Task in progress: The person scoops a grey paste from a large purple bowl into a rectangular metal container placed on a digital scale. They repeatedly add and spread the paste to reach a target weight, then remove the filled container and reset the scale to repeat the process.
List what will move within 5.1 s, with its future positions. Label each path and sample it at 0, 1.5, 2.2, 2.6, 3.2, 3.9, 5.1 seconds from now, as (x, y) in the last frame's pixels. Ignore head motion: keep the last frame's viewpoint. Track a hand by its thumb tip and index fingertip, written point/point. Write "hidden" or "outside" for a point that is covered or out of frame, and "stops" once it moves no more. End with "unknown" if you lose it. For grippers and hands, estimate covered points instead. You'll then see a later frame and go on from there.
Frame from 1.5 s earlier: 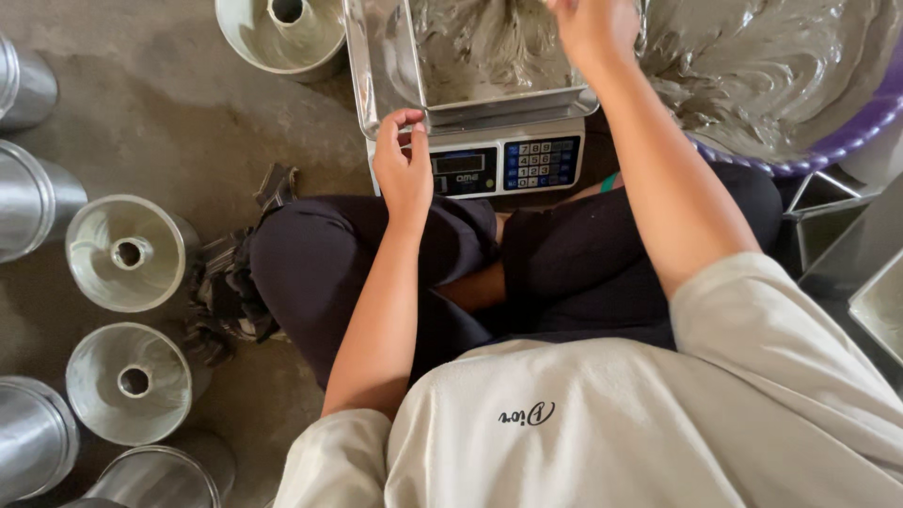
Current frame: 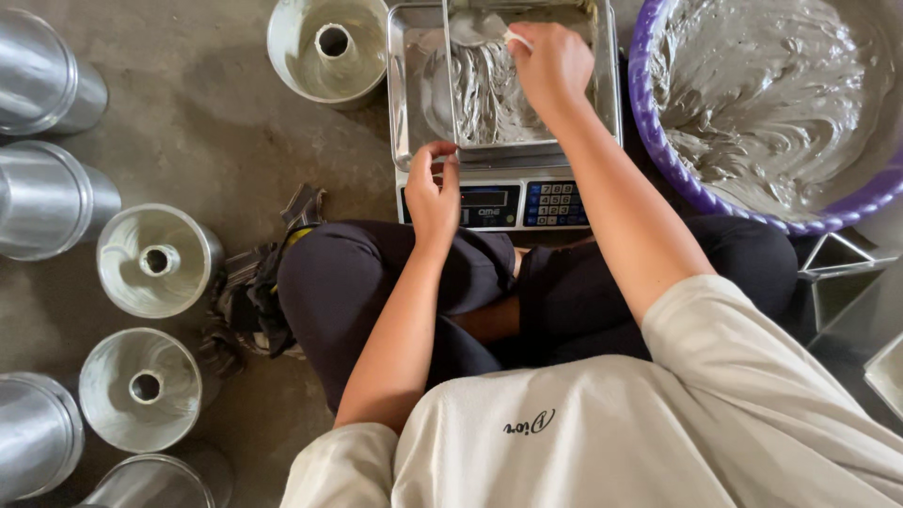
white plastic spatula: (505, 34) (531, 72) (548, 31) (569, 93) (585, 79) (584, 36) (597, 122)
right hand: (519, 45)/(520, 30) (552, 79)/(540, 64) (563, 40)/(557, 25) (592, 98)/(580, 88) (611, 83)/(599, 72) (603, 46)/(600, 31) (613, 124)/(615, 121)

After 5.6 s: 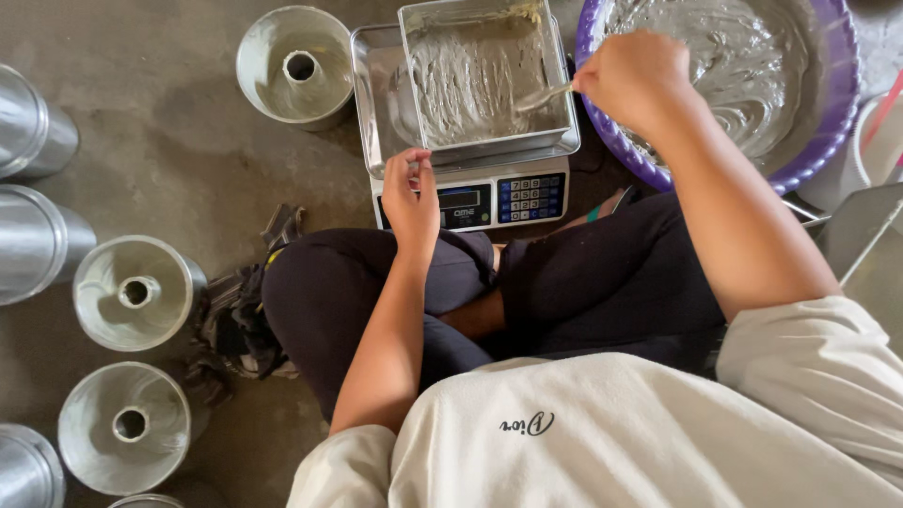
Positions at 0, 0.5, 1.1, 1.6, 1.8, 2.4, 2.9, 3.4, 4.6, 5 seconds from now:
white plastic spatula: (556, 92) (533, 81) (502, 67) (514, 65) (553, 27) outside outside outside (785, 163) (712, 121)
square metal baking pan: (483, 75) (483, 75) (483, 75) (486, 79) (509, 44) outside outside outside hidden hidden
square metal baking pan: (872, 268) (872, 268) (872, 268) (872, 268) (872, 268) (872, 268) (872, 268) (872, 268) outside outside
left hand: (426, 161)/(428, 154) (399, 153)/(402, 147) (403, 154)/(399, 147) (426, 123)/(414, 122) (443, 108)/(430, 112) outside outside (730, 5)/outside (876, 207)/(852, 215) (847, 145)/(809, 153)

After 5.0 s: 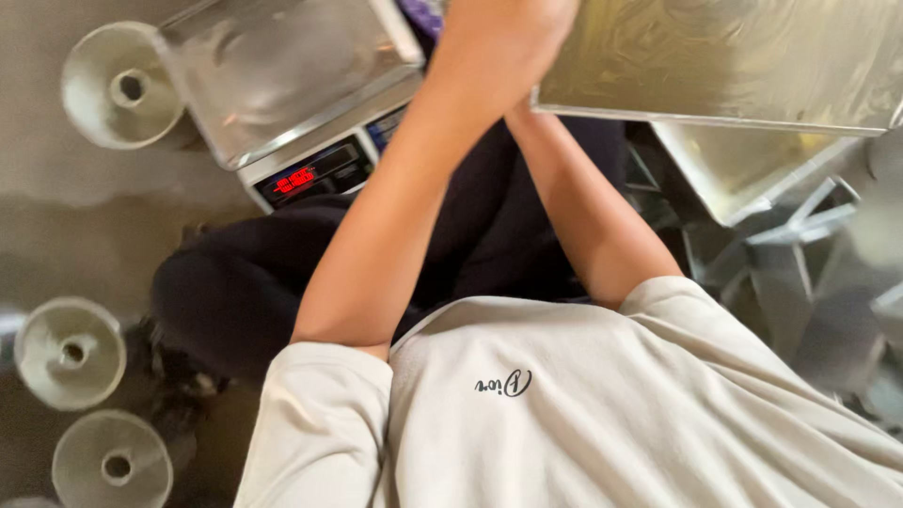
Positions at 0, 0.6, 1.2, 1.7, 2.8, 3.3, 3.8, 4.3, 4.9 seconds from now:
square metal baking pan: (727, 56) (210, 114) (270, 45) (264, 35) stops
left hand: outside/(541, 4) (132, 185)/(128, 191) (199, 90)/(191, 88) (396, 166)/(395, 157) (418, 146)/(415, 136) (412, 45)/(410, 33) (407, 53)/(403, 41) (368, 102)/(364, 93) (346, 107)/(343, 96)

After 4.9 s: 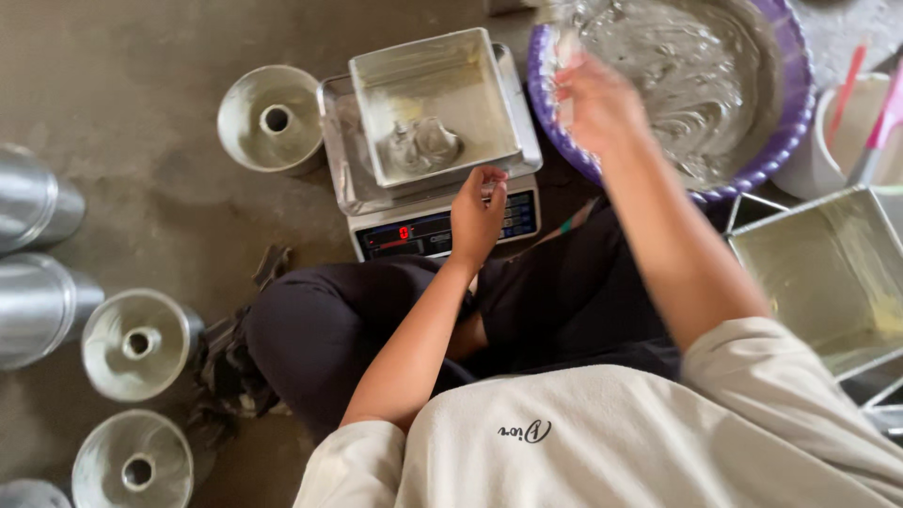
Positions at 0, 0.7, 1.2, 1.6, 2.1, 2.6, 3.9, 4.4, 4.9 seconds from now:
white plastic spatula: (567, 49) (617, 136) (629, 32) (446, 119) (599, 27) (667, 145) (436, 92) (638, 161) (643, 159)
left hand: (502, 184)/(501, 175) (584, 163)/(581, 158) (542, 169)/(540, 163) (464, 189)/(463, 180) (488, 182)/(489, 175) (564, 170)/(562, 163) (442, 176)/(440, 171) (552, 166)/(551, 161) (602, 172)/(603, 167)
right hand: (563, 76)/(564, 69) (635, 140)/(632, 140) (636, 52)/(639, 25) (485, 132)/(475, 121) (606, 49)/(608, 27) (693, 139)/(699, 145) (454, 117)/(441, 113) (661, 151)/(649, 150) (665, 164)/(664, 159)

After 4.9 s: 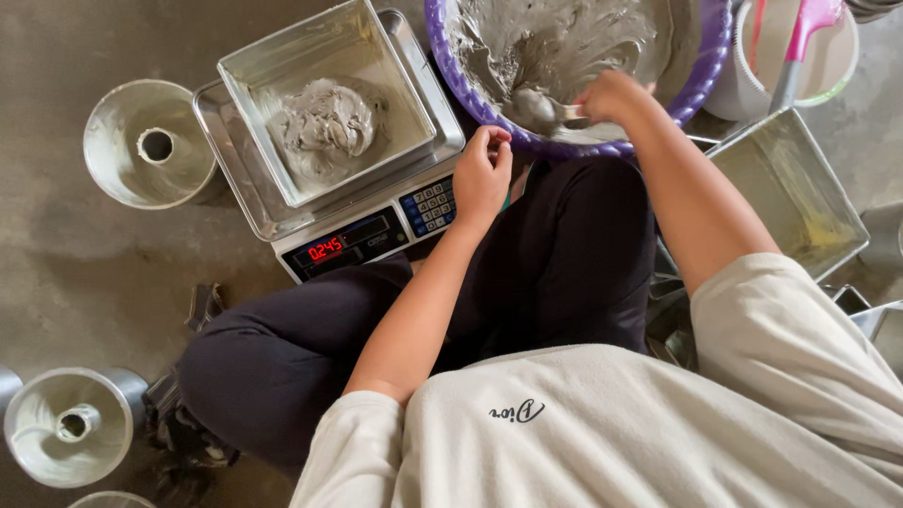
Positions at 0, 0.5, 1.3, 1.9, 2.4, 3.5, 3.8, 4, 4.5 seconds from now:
white plastic spatula: (559, 110) (501, 20) (330, 67) (573, 76) (596, 64) (339, 111) (309, 83) (345, 46) (553, 21)
left hand: (506, 143)/(506, 137) (433, 156)/(434, 150) (324, 182)/(319, 174) (450, 146)/(447, 140) (480, 139)/(478, 133) (307, 177)/(309, 171) (304, 195)/(303, 184) (354, 193)/(353, 182) (420, 173)/(418, 164)
right hand: (582, 112)/(581, 106) (511, 44)/(505, 19) (350, 104)/(330, 90) (607, 80)/(600, 84) (606, 61)/(609, 82) (379, 121)/(366, 104) (343, 110)/(327, 110) (373, 71)/(346, 64) (566, 46)/(557, 41)

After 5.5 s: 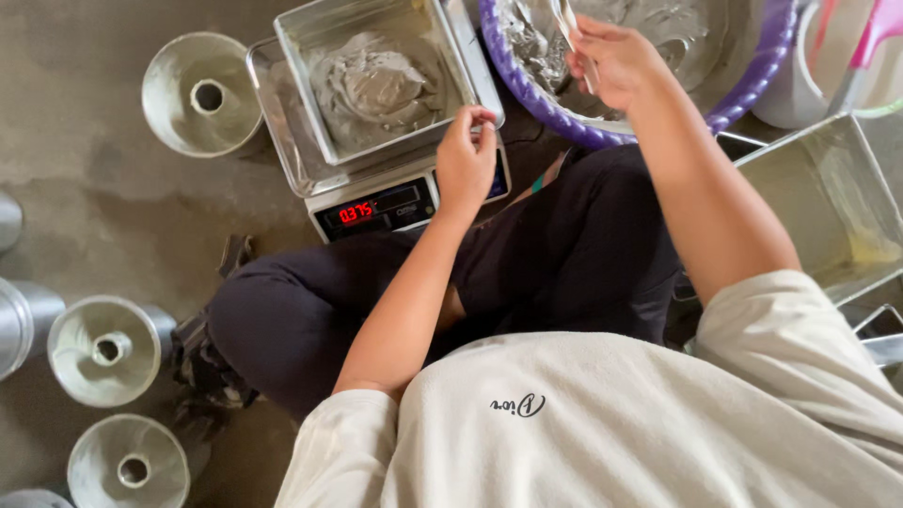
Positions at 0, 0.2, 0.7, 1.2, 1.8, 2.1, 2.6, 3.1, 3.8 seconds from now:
white plastic spatula: (567, 21) (472, 29) (367, 53) (527, 17) (408, 97) (407, 108) (465, 45) (621, 54) (597, 40)
left hand: (489, 123)/(489, 116) (419, 128)/(420, 119) (368, 151)/(365, 144) (443, 175)/(440, 168) (391, 176)/(391, 168) (378, 178)/(376, 170) (424, 166)/(423, 156) (524, 145)/(523, 139) (484, 147)/(481, 138)
right hand: (577, 38)/(563, 23) (485, 50)/(477, 21) (390, 72)/(372, 71) (536, 25)/(521, 10) (461, 85)/(443, 89) (422, 104)/(431, 108) (482, 50)/(468, 60) (653, 53)/(648, 68) (600, 41)/(609, 29)

